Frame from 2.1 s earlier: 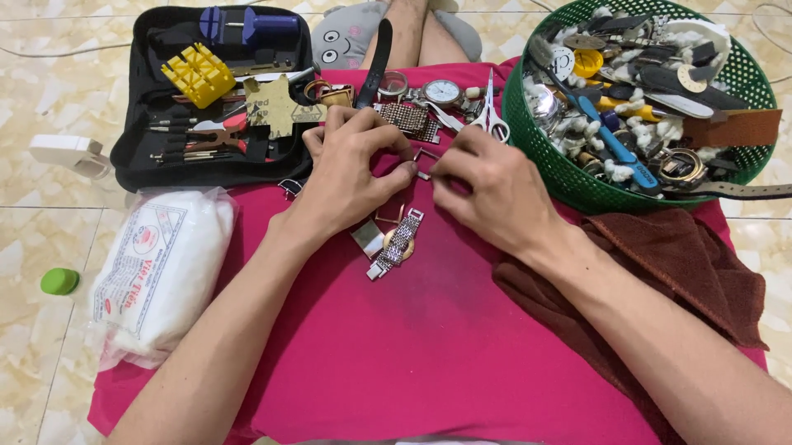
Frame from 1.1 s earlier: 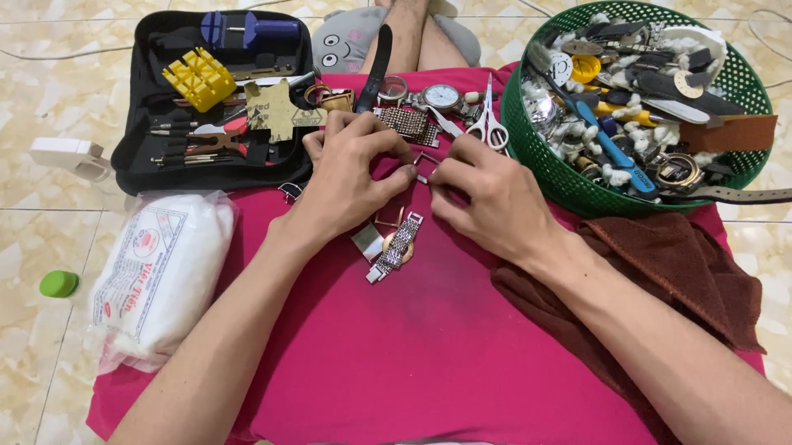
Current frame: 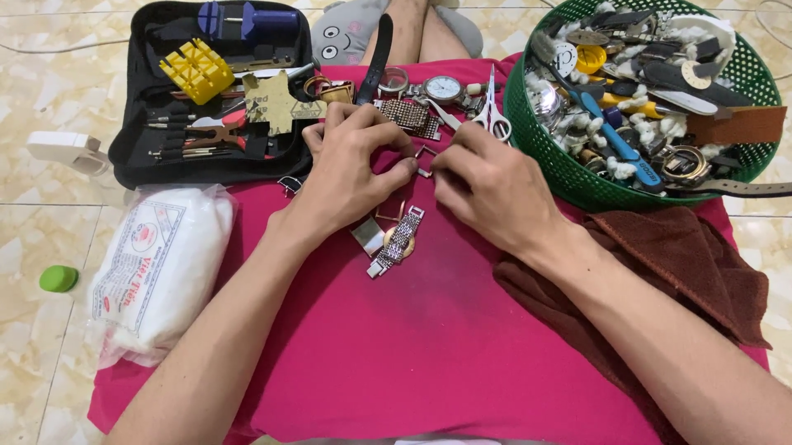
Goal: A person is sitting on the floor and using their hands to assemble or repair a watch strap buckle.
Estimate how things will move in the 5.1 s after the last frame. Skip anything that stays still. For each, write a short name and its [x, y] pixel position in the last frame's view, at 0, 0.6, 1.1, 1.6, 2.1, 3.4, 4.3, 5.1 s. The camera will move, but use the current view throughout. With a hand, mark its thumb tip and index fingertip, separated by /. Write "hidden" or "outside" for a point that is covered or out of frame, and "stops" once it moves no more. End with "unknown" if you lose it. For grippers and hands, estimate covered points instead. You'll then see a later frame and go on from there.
right hand: [430, 172]/[440, 167] [439, 166]/[446, 162] [421, 188]/[434, 183] [449, 155]/[451, 149] [447, 153]/[445, 149] [430, 173]/[439, 172] [435, 165]/[446, 165] [426, 178]/[436, 175]

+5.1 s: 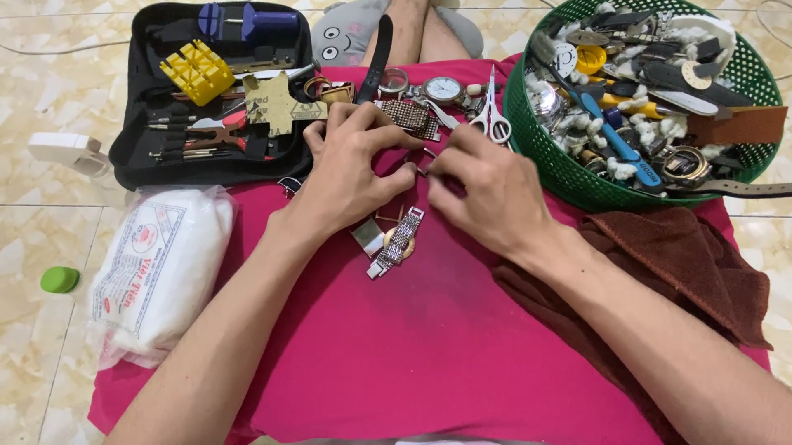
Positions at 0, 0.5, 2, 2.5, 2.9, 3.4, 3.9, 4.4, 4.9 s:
left hand: [414, 172]/[415, 152] [414, 172]/[416, 151] [423, 183]/[411, 156] [424, 181]/[411, 156] [424, 182]/[413, 157] [423, 181]/[412, 156] [418, 181]/[392, 156] [413, 177]/[410, 149] [414, 174]/[411, 149]
right hand: [426, 178]/[436, 175] [425, 176]/[435, 175] [438, 166]/[445, 165] [436, 185]/[446, 185] [440, 162]/[441, 156] [439, 166]/[442, 161] [443, 163]/[437, 161] [441, 163]/[435, 157] [437, 178]/[439, 174]

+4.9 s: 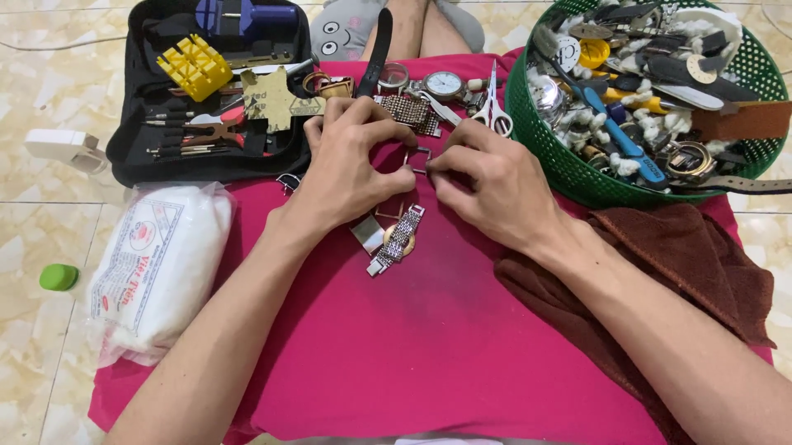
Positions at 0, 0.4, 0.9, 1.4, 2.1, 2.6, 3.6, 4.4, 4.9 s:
left hand: [412, 171]/[408, 145] [411, 171]/[415, 143] [408, 170]/[415, 138] [409, 172]/[415, 139] [408, 173]/[417, 141] [420, 177]/[404, 148] [408, 175]/[408, 152] [411, 177]/[412, 151] [420, 172]/[424, 144]
right hand: [435, 175]/[437, 171] [436, 163]/[443, 157] [427, 175]/[440, 173] [427, 181]/[436, 177] [440, 161]/[447, 158] [443, 156]/[445, 152] [432, 165]/[438, 161] [428, 171]/[433, 167] [442, 160]/[437, 155]

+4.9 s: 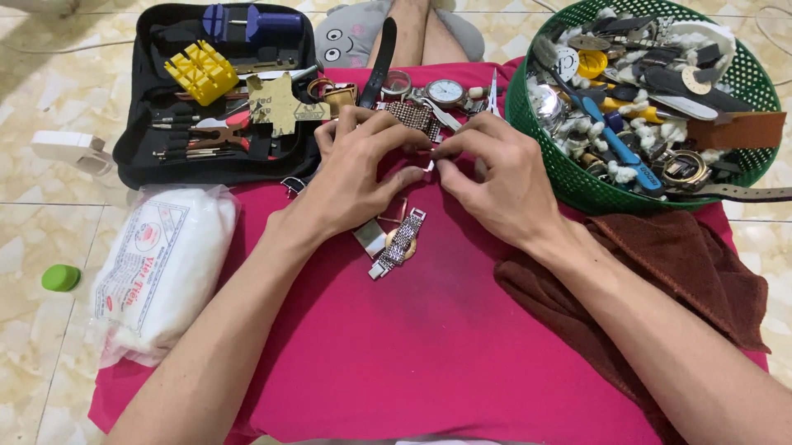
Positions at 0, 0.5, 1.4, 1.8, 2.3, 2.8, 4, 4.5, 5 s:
right hand: [445, 161]/[440, 156] [447, 169]/[442, 162] [455, 166]/[448, 159] [455, 157]/[448, 147] [448, 168]/[444, 162] [442, 176]/[443, 170] [434, 182]/[433, 176] [437, 178]/[437, 170] [443, 172]/[442, 168]

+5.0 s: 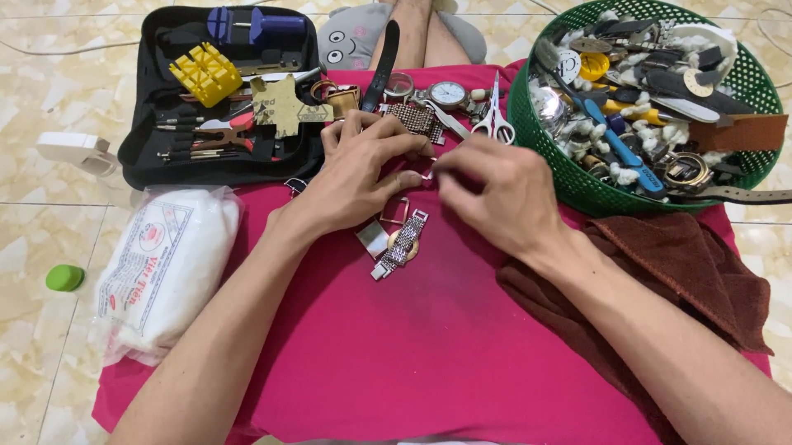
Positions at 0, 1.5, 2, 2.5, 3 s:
right hand: [443, 174]/[442, 169] [447, 169]/[437, 163] [449, 157]/[437, 149] [436, 170]/[429, 169] [434, 172]/[425, 169]

